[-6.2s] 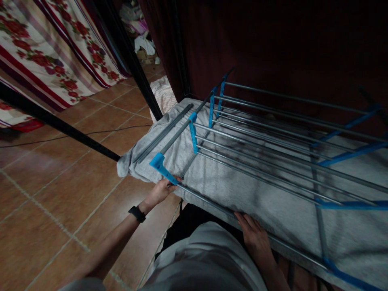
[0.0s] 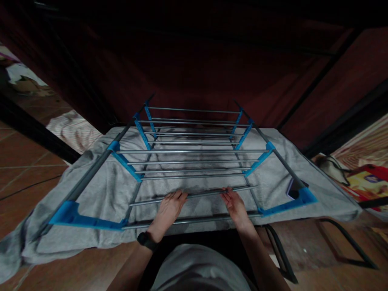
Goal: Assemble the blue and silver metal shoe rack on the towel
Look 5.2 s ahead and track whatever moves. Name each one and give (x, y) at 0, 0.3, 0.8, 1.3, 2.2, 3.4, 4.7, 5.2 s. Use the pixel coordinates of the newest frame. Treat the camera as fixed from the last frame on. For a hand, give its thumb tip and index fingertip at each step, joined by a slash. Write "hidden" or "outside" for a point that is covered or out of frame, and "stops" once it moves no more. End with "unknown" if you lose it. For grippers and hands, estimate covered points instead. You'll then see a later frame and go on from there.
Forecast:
silver metal rod: (195, 195) (193, 194) (196, 193) (198, 193) (200, 190) (198, 192) (202, 190) (210, 186)
left hand: (187, 200)/(187, 198) (183, 199)/(184, 198) (184, 197)/(183, 196) (182, 196)/(183, 194) (181, 195)/(179, 194) (178, 196)/(179, 196) (154, 200)/(156, 197) (149, 201)/(154, 195)
right hand: (230, 190)/(229, 191) (229, 190)/(229, 189) (227, 190)/(228, 191) (227, 190)/(230, 191) (229, 187)/(230, 188) (229, 186)/(230, 188) (234, 184)/(235, 184) (221, 182)/(217, 182)

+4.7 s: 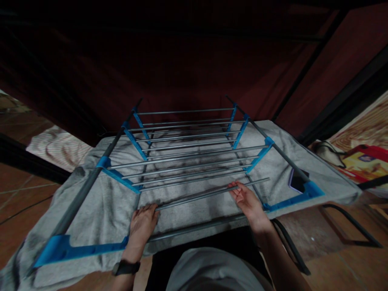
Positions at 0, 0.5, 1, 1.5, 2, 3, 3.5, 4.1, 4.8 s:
silver metal rod: (205, 194) (212, 190) (231, 178) (211, 170) (208, 196) (199, 199) stops
left hand: (156, 211)/(157, 207) (151, 212)/(156, 205) (167, 203)/(168, 194) (180, 205)/(184, 201) (186, 215)/(193, 206) (164, 214)/(165, 212) (163, 213)/(161, 212) (166, 213)/(166, 210) (174, 208)/(173, 207)
right hand: (237, 184)/(238, 183) (224, 186)/(220, 186) (233, 179)/(227, 174) (216, 179)/(209, 170) (204, 200)/(194, 194) (235, 191)/(232, 187) (244, 188)/(249, 181) (242, 187)/(247, 188) (238, 187)/(238, 187)

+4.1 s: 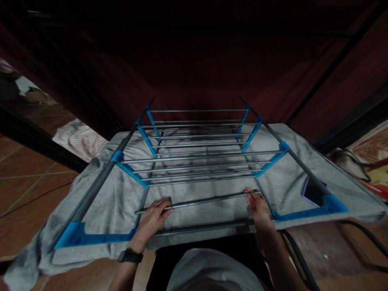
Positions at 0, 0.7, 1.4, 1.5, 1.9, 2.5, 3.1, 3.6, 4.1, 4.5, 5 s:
left hand: (172, 210)/(172, 207) (180, 206)/(179, 205) (183, 204)/(182, 199) (183, 204)/(182, 198) (184, 203)/(182, 199) (184, 203)/(181, 201) (184, 202)/(181, 203) (183, 203)/(181, 203) (184, 202)/(181, 203) (183, 200)/(182, 203) (184, 198)/(182, 202)
right hand: (250, 192)/(256, 193) (246, 191)/(246, 192) stops

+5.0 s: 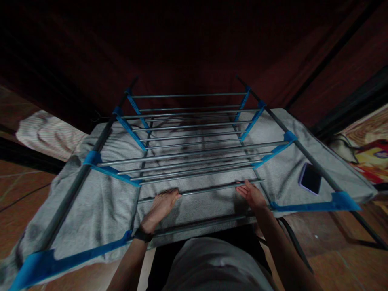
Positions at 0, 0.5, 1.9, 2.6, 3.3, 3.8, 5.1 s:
silver metal rod: (202, 190) (201, 192) (202, 208) (209, 206) (212, 197) (212, 197) (209, 192)
left hand: (180, 195)/(178, 199) (180, 200)/(179, 196) (176, 216)/(172, 213) (179, 217)/(173, 214) (180, 206)/(173, 204) (180, 207)/(175, 202) (181, 200)/(182, 197)
right hand: (244, 180)/(246, 183) (244, 181)/(244, 183) (254, 188)/(259, 199) (255, 189)/(263, 197) (243, 189)/(250, 193) (243, 187)/(249, 192) (241, 184)/(242, 185)

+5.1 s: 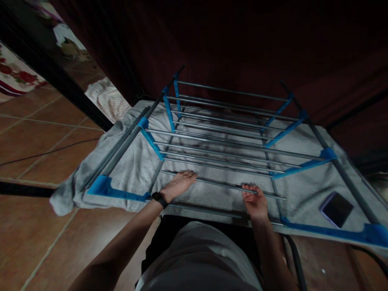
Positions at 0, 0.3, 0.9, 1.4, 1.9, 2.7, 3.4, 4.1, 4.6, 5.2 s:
silver metal rod: (221, 184) (219, 184) (217, 181) (217, 181) (217, 181) (216, 181) (217, 181) (211, 183) stops
left hand: (195, 182)/(196, 181) (197, 182)/(195, 181) (196, 179)/(193, 181) (196, 181)/(194, 180) (196, 181)/(193, 180) (196, 181)/(193, 180) (196, 181)/(194, 180) (187, 183)/(187, 180) (187, 179)/(187, 179) (186, 179)/(187, 177)
right hand: (254, 188)/(256, 188) (253, 186)/(255, 188) (254, 185)/(252, 186) (253, 184)/(252, 186) (254, 184)/(251, 185) (254, 184)/(251, 185) (253, 185)/(252, 186) (266, 190)/(273, 189) (264, 190)/(273, 189) (266, 189)/(270, 189)

